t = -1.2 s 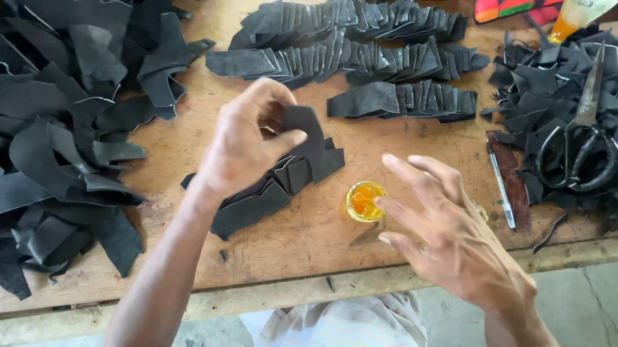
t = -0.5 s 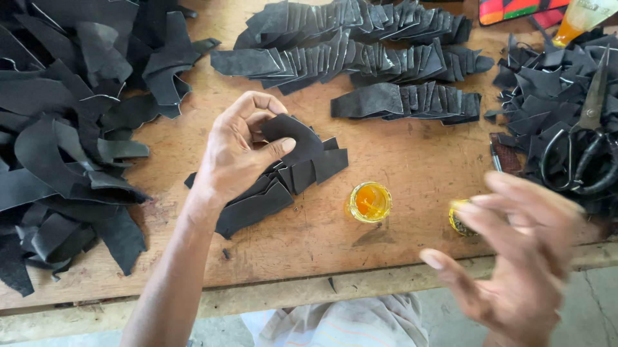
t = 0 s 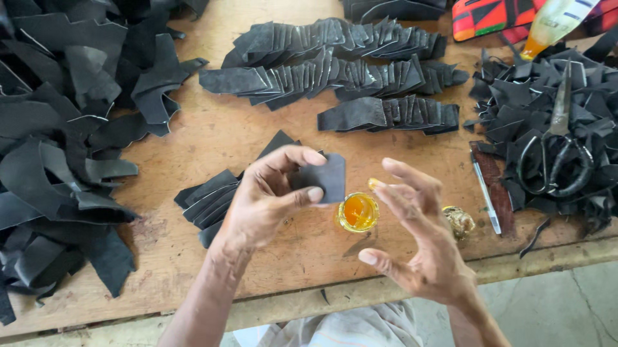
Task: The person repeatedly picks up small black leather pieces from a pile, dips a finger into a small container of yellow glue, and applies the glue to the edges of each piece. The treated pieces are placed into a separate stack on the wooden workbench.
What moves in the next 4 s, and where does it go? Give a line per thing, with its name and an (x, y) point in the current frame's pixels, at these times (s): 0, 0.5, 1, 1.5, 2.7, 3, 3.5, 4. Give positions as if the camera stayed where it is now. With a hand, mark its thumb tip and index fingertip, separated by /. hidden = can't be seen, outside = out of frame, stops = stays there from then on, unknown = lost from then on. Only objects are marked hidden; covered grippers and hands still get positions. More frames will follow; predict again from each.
small black leather piece: (321, 178) (335, 185) (344, 192) (330, 143) (359, 111) stops
small black leather piece: (212, 234) (212, 234) (212, 234) (212, 234) (212, 234) (265, 214) (266, 213) (286, 213)
left hand: (321, 196)/(317, 164) (332, 200)/(333, 167) (339, 206)/(339, 174) (312, 156)/(316, 144) (254, 202)/(256, 190) (269, 233)/(260, 203) (267, 220)/(268, 210) (288, 210)/(286, 190)
right hand: (361, 259)/(376, 188) (349, 251)/(360, 198) (343, 249)/(369, 185) (369, 279)/(375, 237) (354, 257)/(351, 222) (360, 256)/(357, 218) (358, 236)/(354, 215) (397, 270)/(411, 232)

